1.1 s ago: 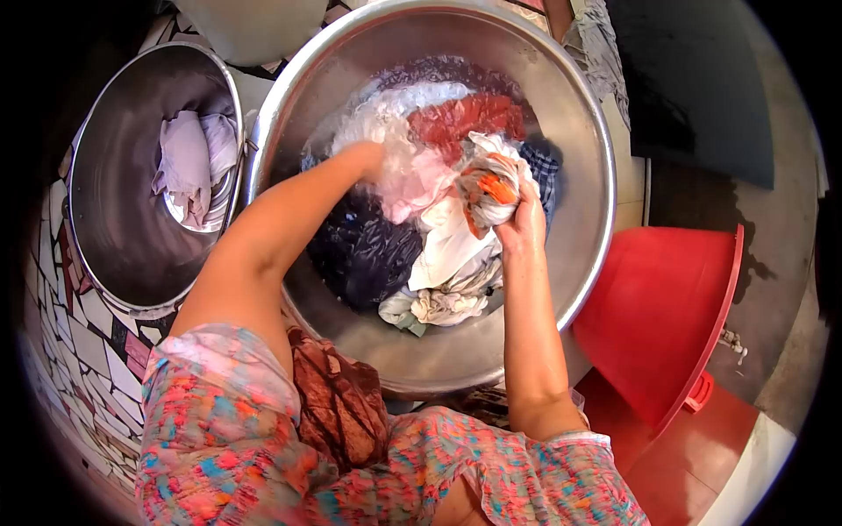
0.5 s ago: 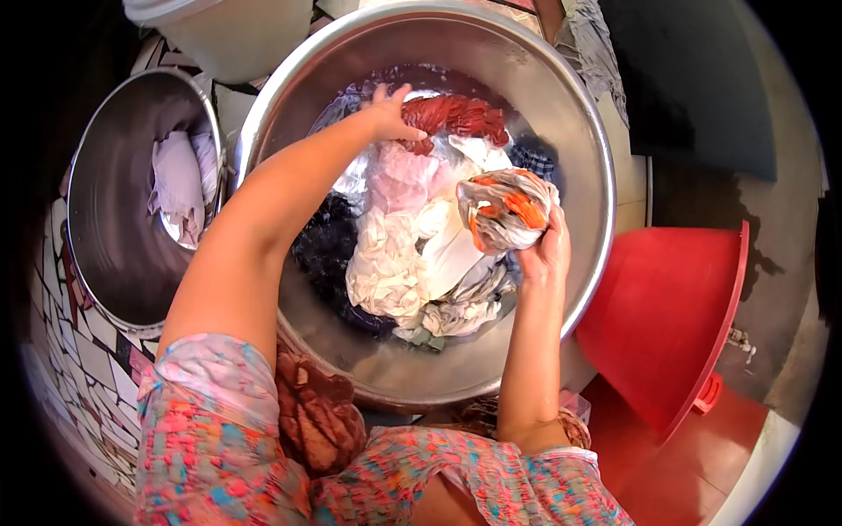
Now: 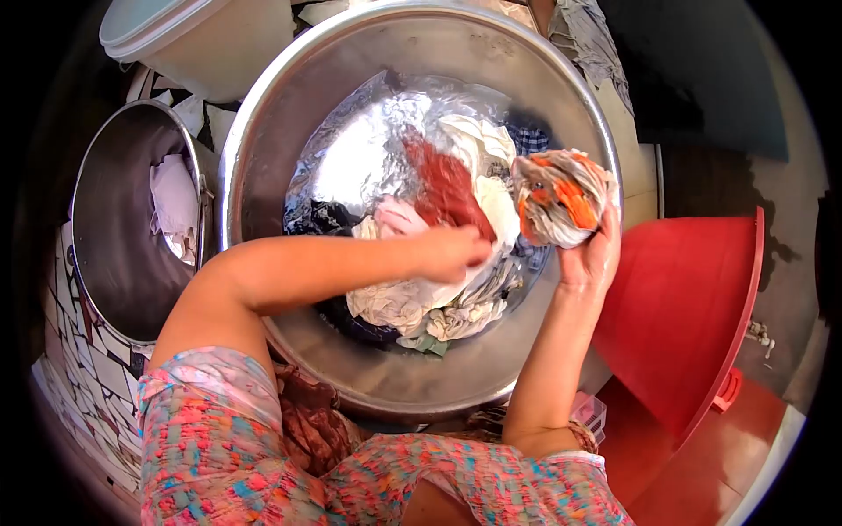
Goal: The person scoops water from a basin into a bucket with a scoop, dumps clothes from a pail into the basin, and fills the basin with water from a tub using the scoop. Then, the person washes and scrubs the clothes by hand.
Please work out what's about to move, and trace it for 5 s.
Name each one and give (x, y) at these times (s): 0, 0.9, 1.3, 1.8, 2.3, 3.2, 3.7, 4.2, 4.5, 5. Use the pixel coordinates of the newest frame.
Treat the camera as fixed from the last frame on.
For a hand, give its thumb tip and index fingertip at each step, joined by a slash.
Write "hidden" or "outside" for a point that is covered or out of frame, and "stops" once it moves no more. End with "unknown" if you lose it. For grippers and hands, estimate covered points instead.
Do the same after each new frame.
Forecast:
white and orange patterned cloth: (560, 197) (419, 163) (407, 145) (382, 174) (422, 193) (429, 228) (395, 175) (433, 160) (413, 115) (373, 126)
rust red cloth: (445, 191) (397, 320) stops
left hand: (461, 270)/(475, 261) (366, 260)/(347, 252) (354, 104)/(390, 125) (342, 190)/(346, 182) (465, 239)/(482, 213) (464, 208)/(459, 208) (345, 202)/(343, 194) (518, 52)/(514, 17) (381, 93)/(370, 80) (399, 181)/(395, 167)
right hand: (607, 194)/(593, 170) (465, 130)/(446, 118) (470, 115)/(450, 102) (397, 205)/(400, 182) (454, 180)/(435, 168) (452, 195)/(433, 184) (387, 238)/(397, 204) (383, 268)/(390, 246) (391, 267)/(393, 248) (437, 189)/(421, 189)

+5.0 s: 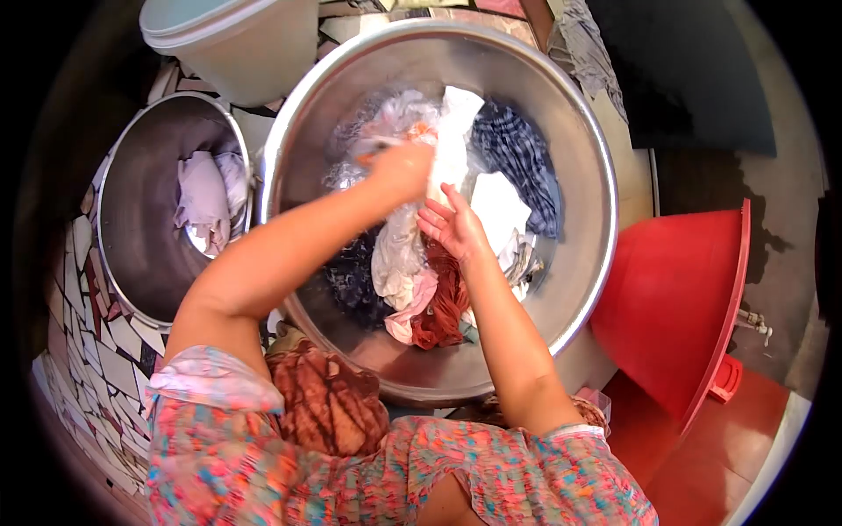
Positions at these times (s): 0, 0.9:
white and orange patterned cloth: (397, 131) (417, 224)
left hand: (420, 179)/(417, 167) (434, 200)/(440, 216)
right hand: (452, 187)/(437, 189) (452, 207)/(439, 194)

